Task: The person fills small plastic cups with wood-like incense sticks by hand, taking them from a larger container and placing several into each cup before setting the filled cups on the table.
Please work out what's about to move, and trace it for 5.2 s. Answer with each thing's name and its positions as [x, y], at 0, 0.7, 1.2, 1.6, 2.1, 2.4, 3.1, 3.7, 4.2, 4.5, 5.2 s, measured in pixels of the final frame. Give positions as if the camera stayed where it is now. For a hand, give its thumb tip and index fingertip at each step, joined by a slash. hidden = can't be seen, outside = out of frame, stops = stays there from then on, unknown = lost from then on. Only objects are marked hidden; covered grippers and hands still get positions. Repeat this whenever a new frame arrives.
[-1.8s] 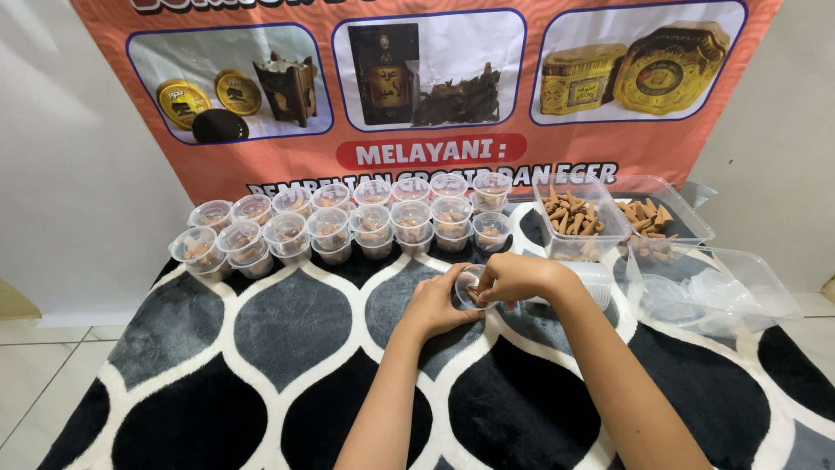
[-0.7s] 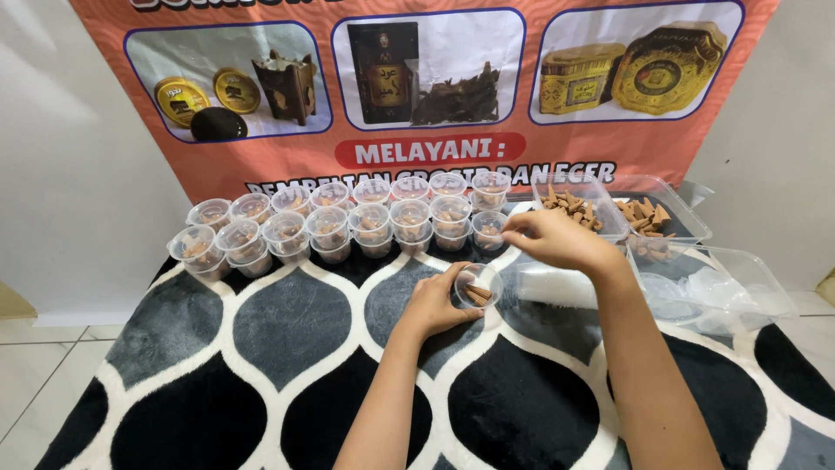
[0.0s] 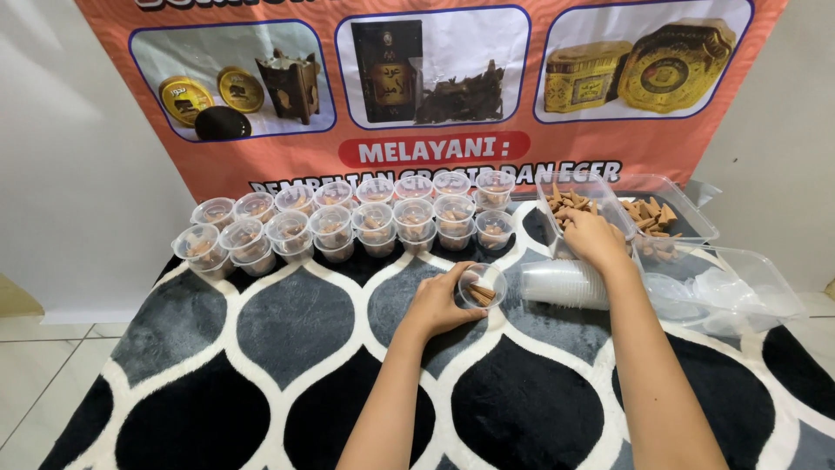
brown incense cone: hidden hidden hidden [553, 196] [480, 270] [480, 284] [483, 292] [480, 293] hidden hidden hidden
right hand: [573, 223]/[553, 220] [572, 233]/[554, 226] [579, 234]/[558, 218] [563, 230]/[543, 224] [505, 277]/[490, 291] [512, 288]/[496, 296] [498, 291]/[488, 297] [498, 293]/[490, 293] [515, 243]/[497, 245] [582, 211]/[569, 203] [562, 212]/[568, 227]

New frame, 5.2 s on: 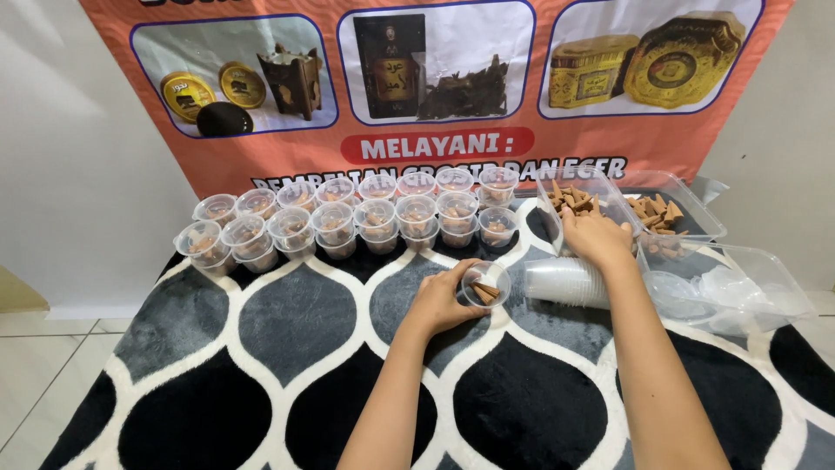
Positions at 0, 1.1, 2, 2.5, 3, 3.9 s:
brown incense cone: hidden hidden [503, 252] [482, 289] [481, 288] hidden
right hand: [565, 210]/[571, 224] [567, 211]/[568, 220] [506, 253]/[517, 271] [485, 284]/[486, 294] [491, 284]/[499, 297] [566, 206]/[566, 224]

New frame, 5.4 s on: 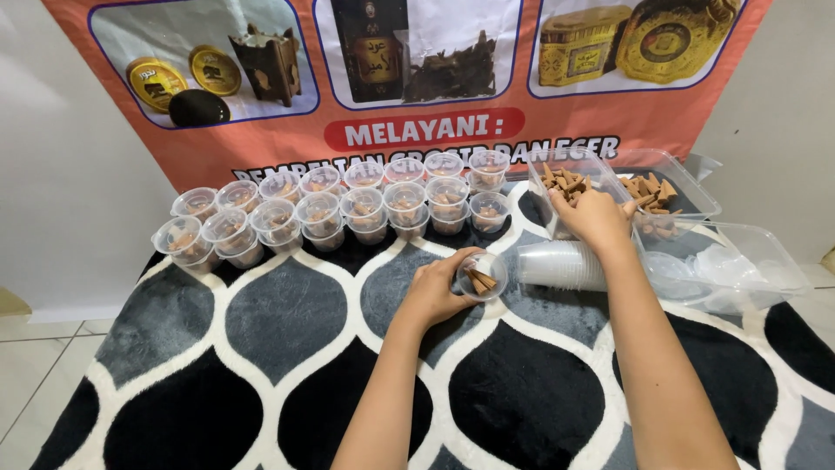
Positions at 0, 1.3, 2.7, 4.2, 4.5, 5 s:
right hand: [547, 192]/[566, 227] [491, 278]/[499, 283] unknown

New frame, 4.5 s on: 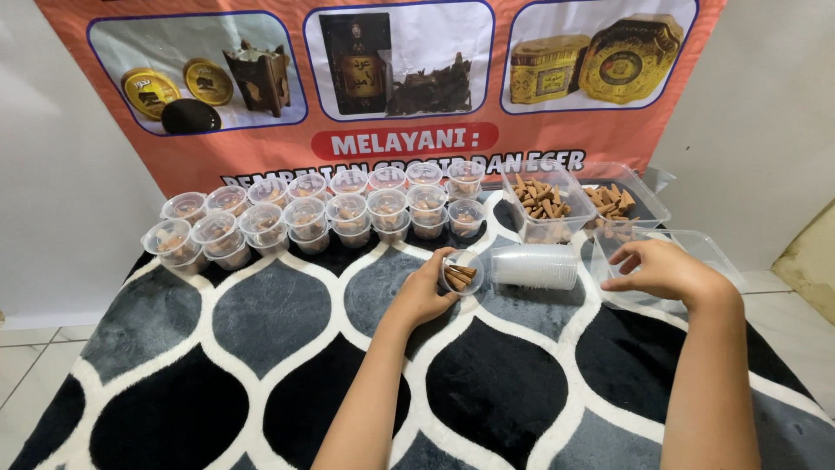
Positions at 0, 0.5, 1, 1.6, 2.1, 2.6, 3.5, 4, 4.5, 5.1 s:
clear round plastic lid: hidden [599, 225] [464, 255] [455, 258] [456, 257] [462, 263] [462, 270] [457, 266] [461, 260] [464, 269]
left hand: [456, 295]/[456, 252] [458, 296]/[455, 253] [467, 296]/[453, 252] [461, 290]/[453, 244] [450, 254]/[450, 242] [452, 246]/[466, 243] [465, 251]/[472, 250] [453, 248]/[448, 240] [450, 240]/[455, 237] [473, 251]/[470, 248]
right hand: [604, 282]/[612, 269] [591, 221]/[594, 219] [476, 278]/[482, 282] [461, 286]/[464, 286] [458, 287]/[461, 285] [464, 262]/[473, 235] [470, 259]/[466, 257] [470, 256]/[463, 244] [483, 257]/[478, 253] [471, 254]/[466, 245]

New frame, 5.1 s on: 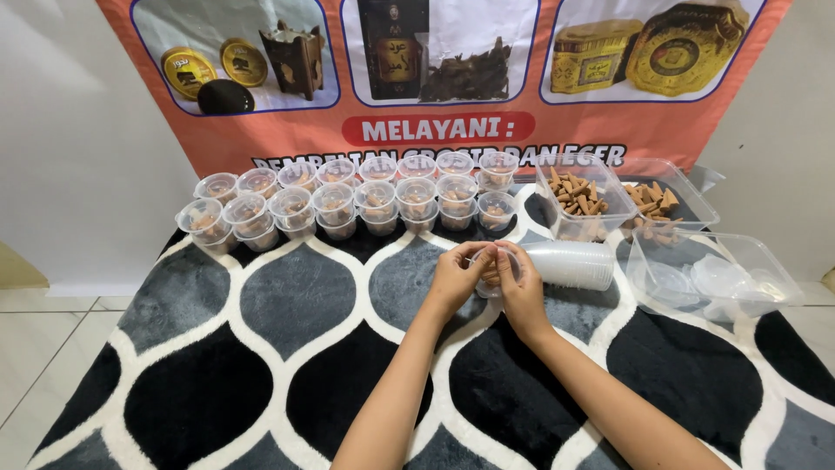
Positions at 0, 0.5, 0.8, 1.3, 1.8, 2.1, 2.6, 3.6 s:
small clear plastic cup: [489, 273] [489, 275] [503, 261] [484, 267] [491, 271] [492, 271] [489, 267] [479, 266]
left hand: [500, 247]/[497, 244] [498, 247]/[493, 246] [507, 259]/[496, 240] [480, 239]/[480, 234] [498, 249]/[495, 244] [498, 249]/[494, 247] [493, 245]/[487, 241] [483, 243]/[479, 243]
right hand: [498, 250]/[493, 241] [500, 248]/[489, 243] [526, 248]/[514, 227] [502, 254]/[500, 252] [499, 251]/[493, 249] [498, 252]/[492, 252] [504, 251]/[495, 236] [493, 258]/[501, 258]

